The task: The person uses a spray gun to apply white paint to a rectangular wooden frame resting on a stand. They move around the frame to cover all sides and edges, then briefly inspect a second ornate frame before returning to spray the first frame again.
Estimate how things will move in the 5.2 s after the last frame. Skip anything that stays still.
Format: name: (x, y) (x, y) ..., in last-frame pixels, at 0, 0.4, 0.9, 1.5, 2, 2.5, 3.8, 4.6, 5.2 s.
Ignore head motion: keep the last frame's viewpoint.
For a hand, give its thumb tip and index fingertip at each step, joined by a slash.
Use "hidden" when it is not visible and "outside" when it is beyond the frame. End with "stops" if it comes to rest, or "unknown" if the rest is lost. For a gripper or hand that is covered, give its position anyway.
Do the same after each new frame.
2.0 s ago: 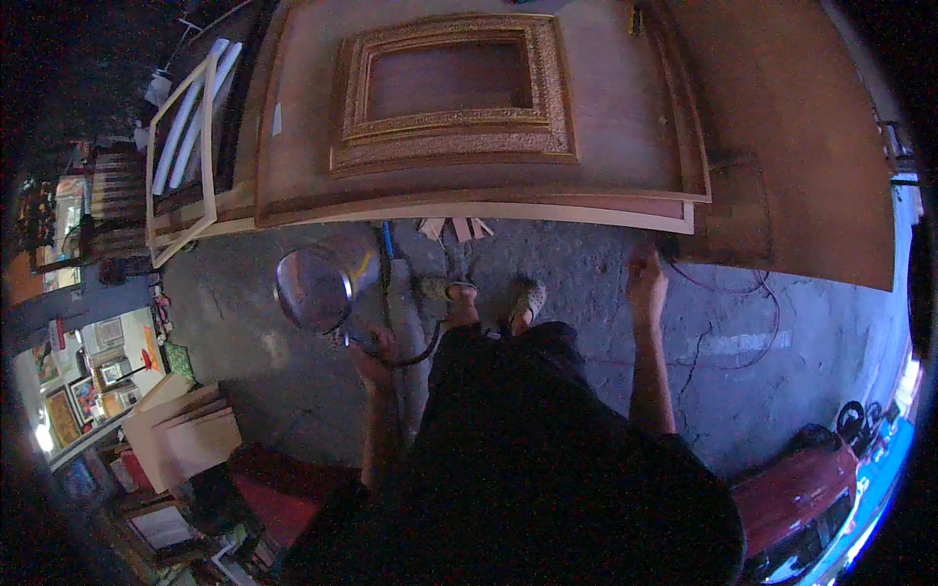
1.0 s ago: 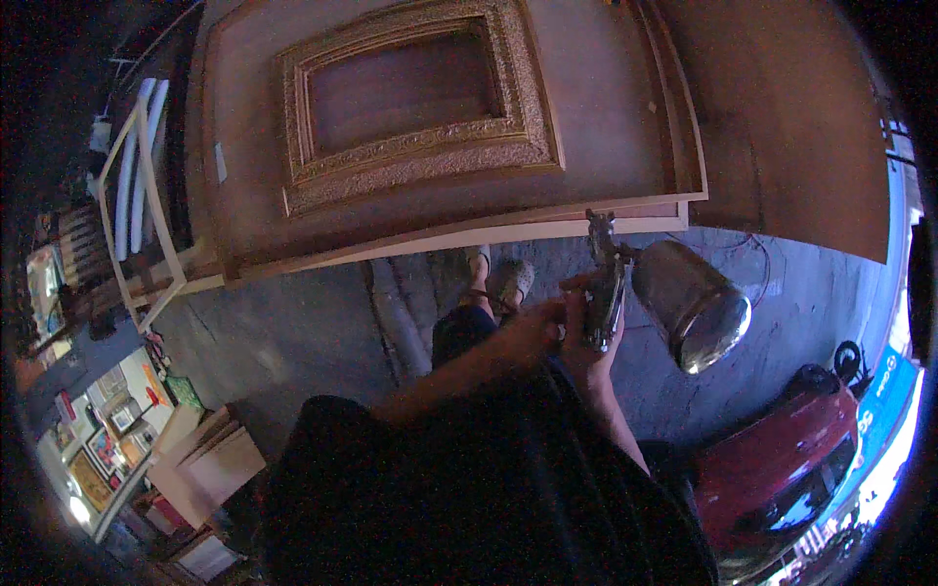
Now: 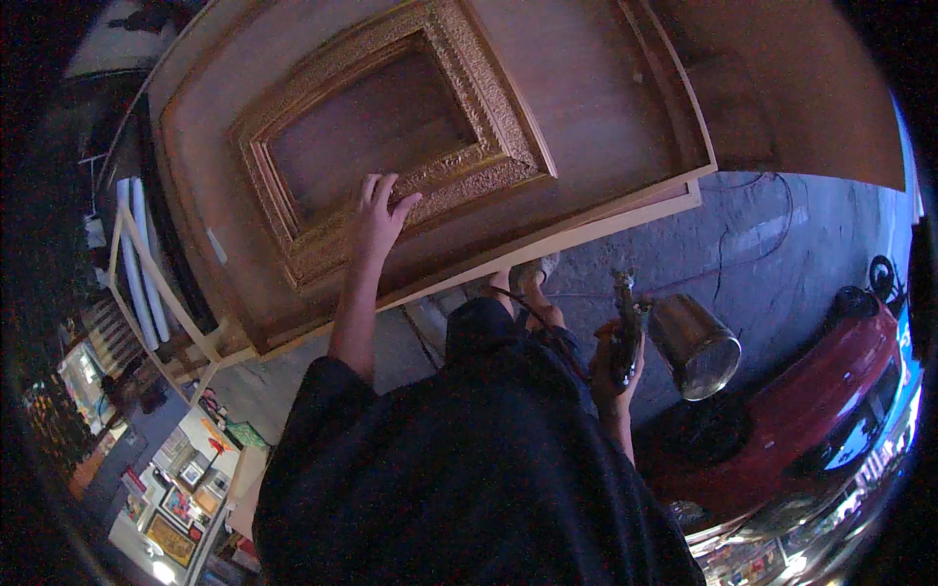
metal spray gun with paint cup: (660, 337) (661, 340) (654, 346) (657, 336) (661, 325) (672, 317) (813, 332) (862, 305) (882, 303)
red air hose: (535, 315) (535, 315) (535, 315) (535, 315) (535, 315) (535, 315) (682, 270) (814, 278) (834, 266)
ornate gold picture frame: (378, 135) (373, 139) (376, 149) (364, 156) (330, 161) stops
left hand: (418, 195)/(392, 179) (419, 196)/(395, 181) (431, 191)/(412, 175) (473, 246)/(473, 203) (413, 242)/(408, 227) (504, 276)/(495, 275) (755, 316)/(746, 322) (829, 298)/(823, 303) (853, 308)/(849, 314)
right hand: (608, 336)/(614, 328) (609, 340)/(616, 327) (607, 347)/(604, 333) (610, 343)/(607, 330) (615, 332)/(615, 323) (635, 324)/(631, 317) (796, 325)/(795, 316) (856, 303)/(856, 297) (876, 294)/(876, 292)

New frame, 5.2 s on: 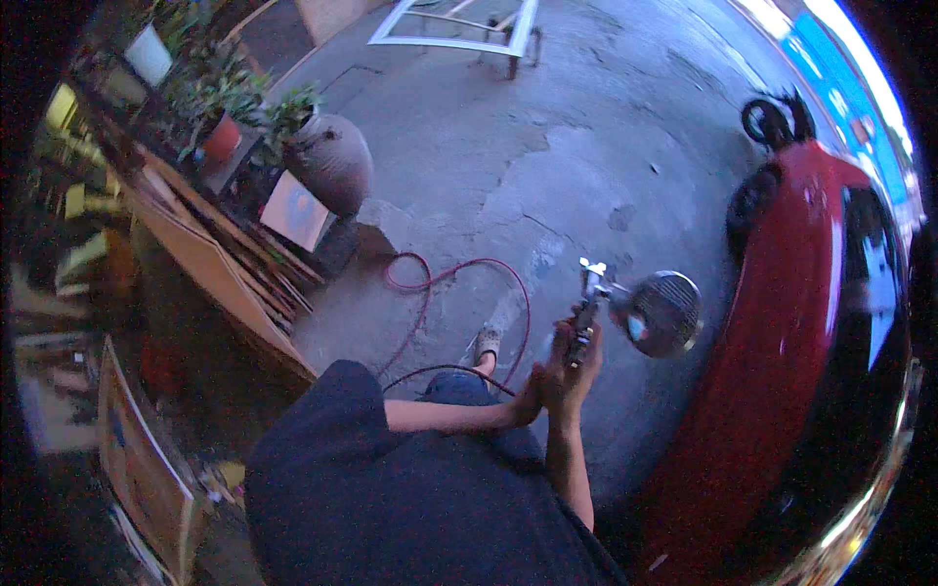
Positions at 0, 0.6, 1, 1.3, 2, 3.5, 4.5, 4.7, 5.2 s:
metal spray gun with paint cup: (623, 308) (682, 74) (715, 56) (714, 67) (718, 87) (656, 2) outside outside outside
red air hose: (462, 369) (537, 267) (526, 273) (532, 260) (554, 205) (592, 147) (619, 111) (608, 110) (629, 100)
left hand: (568, 381)/(568, 396) (518, 282)/(508, 282) (509, 299)/(499, 300) (532, 271)/(524, 273) (526, 175)/(518, 180) (561, 101)/(557, 107) (575, 71)/(572, 73) (584, 67)/(581, 70) (584, 62)/(581, 67)
right hand: (565, 327)/(574, 316) (604, 151)/(600, 144) (652, 103)/(646, 100) (676, 89)/(671, 89) (695, 94)/(692, 95) (645, 7)/(645, 9) outside stops

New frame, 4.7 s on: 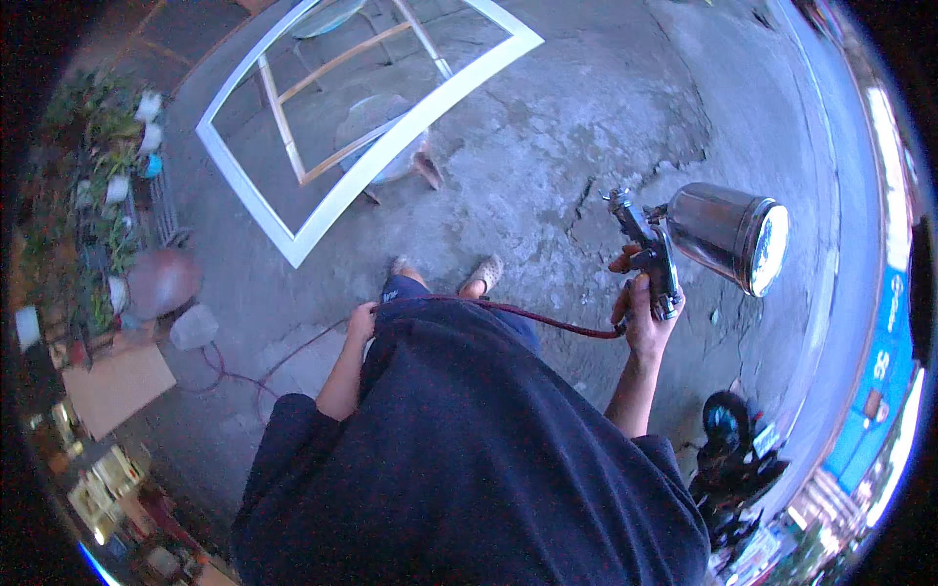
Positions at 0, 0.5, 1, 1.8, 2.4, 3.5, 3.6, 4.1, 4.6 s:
metal spray gun with paint cup: (692, 242) (670, 218) (610, 230) (557, 114) (529, 73) (467, 49) (462, 39) (479, 40) (495, 63)
red air hose: (484, 305) (540, 305) (343, 318) (450, 260) (450, 260) (565, 232) (543, 249) (463, 341) (450, 331)
left hand: (381, 312)/(381, 307) (388, 303)/(385, 302) (376, 304)/(375, 302) (338, 247)/(314, 249) (371, 204)/(339, 206) (493, 167)/(498, 195) (474, 190)/(478, 213) (362, 285)/(363, 305) (361, 273)/(358, 296)
right hand: (639, 271)/(633, 250) (616, 253)/(615, 234) (552, 270)/(556, 250) (520, 147)/(533, 150) (512, 94)/(529, 103) (457, 100)/(472, 84) (458, 88)/(466, 69) (469, 66)/(479, 76) (473, 101)/(480, 100)

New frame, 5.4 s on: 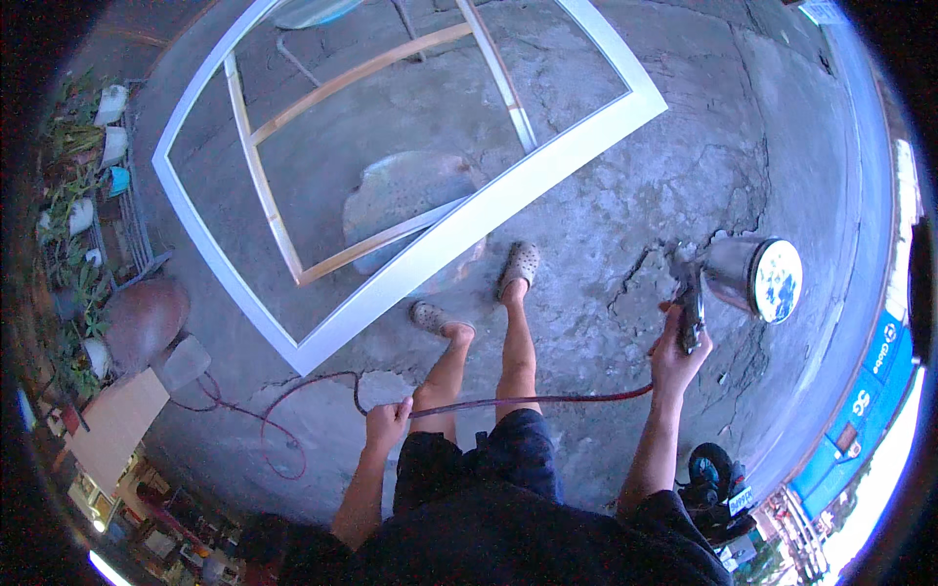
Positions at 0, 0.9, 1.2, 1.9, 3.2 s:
metal spray gun with paint cup: (725, 286) (827, 141) (796, 137) (640, 199) (745, 144)
red air hose: (476, 403) (549, 374) (544, 371) (483, 427) (494, 404)
left hand: (411, 400)/(401, 418) (554, 350)/(534, 360) (532, 356)/(516, 362) (450, 391)/(432, 406) (477, 368)/(460, 387)
right hand: (672, 308)/(670, 306) (801, 146)/(795, 155) (770, 148)/(764, 157) (618, 258)/(628, 253) (720, 156)/(717, 160)

